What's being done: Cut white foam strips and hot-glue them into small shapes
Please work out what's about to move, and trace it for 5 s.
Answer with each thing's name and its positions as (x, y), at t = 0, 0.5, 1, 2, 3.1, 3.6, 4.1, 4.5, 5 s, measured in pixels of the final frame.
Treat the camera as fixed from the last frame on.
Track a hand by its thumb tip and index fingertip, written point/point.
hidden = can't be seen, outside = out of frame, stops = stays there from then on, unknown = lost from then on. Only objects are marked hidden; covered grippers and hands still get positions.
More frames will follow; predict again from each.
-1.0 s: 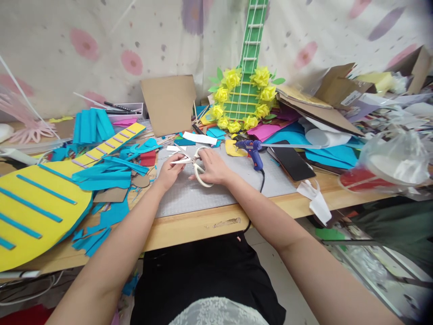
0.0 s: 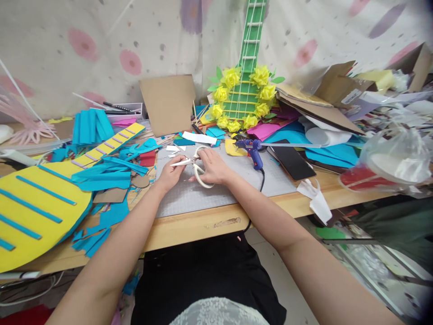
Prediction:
white-handled scissors: (196, 165) (195, 164) (195, 164) (208, 151) (217, 150) (216, 151) stops
left hand: (189, 161)/(187, 167) (189, 162)/(186, 168) (189, 160)/(184, 169) (184, 157)/(188, 160) (168, 159)/(170, 154) (165, 160)/(168, 155) (160, 151)/(158, 157) (163, 154)/(161, 155) (163, 159)/(166, 156)
right hand: (190, 179)/(195, 159) (189, 178)/(196, 159) (189, 172)/(197, 163) (203, 156)/(210, 154) (214, 153)/(220, 154) (214, 155)/(221, 155) (218, 155)/(221, 153) (219, 157)/(220, 156) (221, 157)/(223, 156)

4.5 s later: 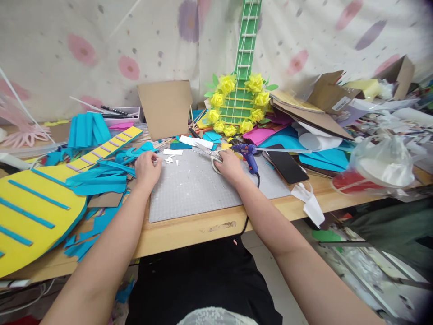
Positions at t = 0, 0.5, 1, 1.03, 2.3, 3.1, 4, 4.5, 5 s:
white-handled scissors: (212, 157) (214, 158) (215, 157) (215, 157) (213, 158) (225, 163) stops
left hand: (161, 159)/(159, 159) (161, 163)/(163, 160) (159, 163)/(161, 160) (158, 162)/(161, 160) (153, 163)/(156, 156) (156, 155)/(155, 158) (146, 160)/(142, 150) (151, 160)/(148, 151) (162, 161)/(161, 149)
right hand: (215, 161)/(217, 160) (217, 161)/(219, 160) (218, 161)/(221, 161) (219, 161)/(221, 161) (219, 162)/(221, 161) (197, 153)/(194, 154) (183, 152)/(181, 151) stops

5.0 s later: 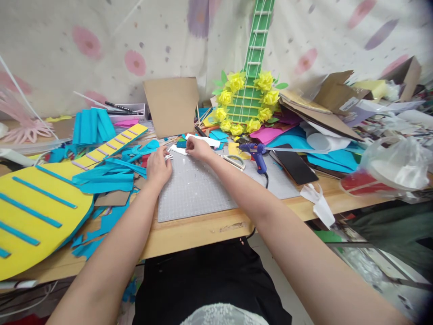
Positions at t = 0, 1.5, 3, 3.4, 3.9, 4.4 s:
flat white foam strip: hidden (182, 144) (190, 156) (191, 160) (190, 159) (172, 153)
left hand: (168, 159)/(167, 147) (164, 161)/(161, 146) (186, 164)/(180, 150) (185, 164)/(180, 149) (181, 159)/(175, 150) (158, 155)/(151, 152)
right hand: (187, 152)/(186, 148) (180, 139)/(182, 136) (197, 156)/(198, 147) (198, 163)/(200, 152) (201, 160)/(203, 152) (199, 152)/(200, 147)

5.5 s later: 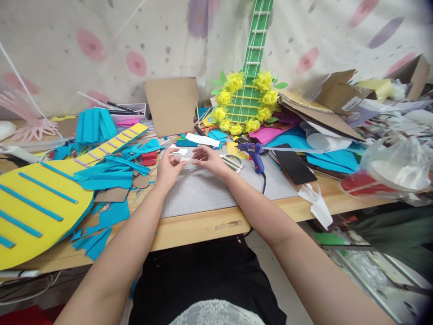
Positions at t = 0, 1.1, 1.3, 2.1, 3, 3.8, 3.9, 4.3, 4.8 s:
small white foam stick: hidden hidden hidden (165, 156) (169, 153) (183, 155) (183, 155) (170, 153) (172, 154)
left hand: (189, 163)/(180, 151) (179, 157)/(175, 153) (173, 153)/(169, 158) (158, 148)/(166, 160) (174, 155)/(169, 148) (182, 155)/(184, 152) (183, 157)/(185, 155) (170, 152)/(173, 153) (173, 156)/(175, 157)
right hand: (192, 162)/(193, 153) (201, 153)/(200, 151) (194, 150)/(193, 149) (201, 150)/(199, 148) (200, 150)/(198, 148) (182, 159)/(193, 151) (179, 161)/(190, 153) (204, 153)/(206, 157) (247, 159)/(255, 159)

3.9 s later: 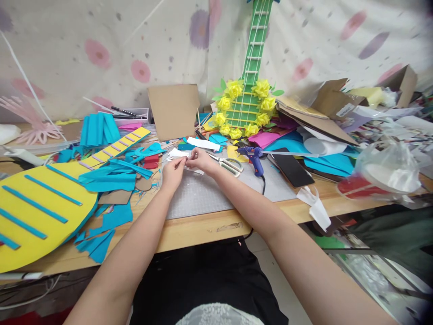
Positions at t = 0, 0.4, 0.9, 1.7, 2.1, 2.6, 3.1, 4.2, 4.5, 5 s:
blue hot glue gun: (254, 155) (254, 155) (253, 156) (219, 143) (205, 156) (204, 156) (204, 156) (206, 155) (208, 153) (251, 148)
small white foam stick: (185, 158) (173, 157) (174, 158) (178, 159) (177, 159) (177, 159) (176, 159) (179, 159) (179, 159) (169, 155)
left hand: (185, 160)/(188, 158) (173, 156)/(176, 156) (176, 159)/(177, 160) (178, 162)/(179, 164) (177, 162)/(178, 163) (177, 161)/(178, 163) (177, 161)/(178, 163) (178, 162)/(179, 164) (178, 162)/(179, 164) (170, 159)/(171, 160)
right hand: (181, 165)/(192, 156) (205, 157)/(207, 160) (248, 163)/(255, 162) (212, 147)/(216, 154) (198, 161)/(201, 160) (197, 162)/(199, 160) (196, 162)/(199, 160) (199, 161)/(203, 159) (201, 159)/(204, 159) (243, 152)/(246, 156)

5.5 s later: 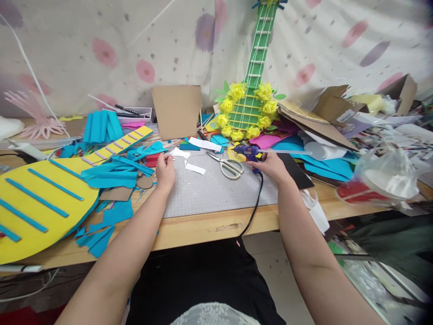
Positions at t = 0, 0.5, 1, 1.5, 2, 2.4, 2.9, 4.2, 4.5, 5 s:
flat white foam strip: (196, 169) (196, 169) (191, 165) (194, 163) (193, 163) (194, 164) (198, 167) (196, 168) (192, 160) (191, 150)
small white foam stick: (170, 154) (167, 154) (170, 155) (184, 159) (186, 159) (186, 159) (189, 160) (189, 159) hidden hidden
left hand: (169, 157)/(170, 158) (166, 156)/(167, 157) (170, 156)/(170, 156) (186, 160)/(187, 160) (188, 162)/(188, 160) (188, 162)/(186, 161) (188, 164)/(189, 163) (187, 164)/(190, 161) (180, 157)/(180, 155) (184, 156)/(182, 153)
right hand: (248, 163)/(259, 160) (198, 166)/(200, 157) (195, 173)/(194, 156) (196, 165)/(200, 153) (195, 165)/(198, 153) (195, 165)/(198, 153) (194, 155)/(196, 155) (197, 152)/(200, 155) (199, 153)/(199, 151) (181, 164)/(182, 162)

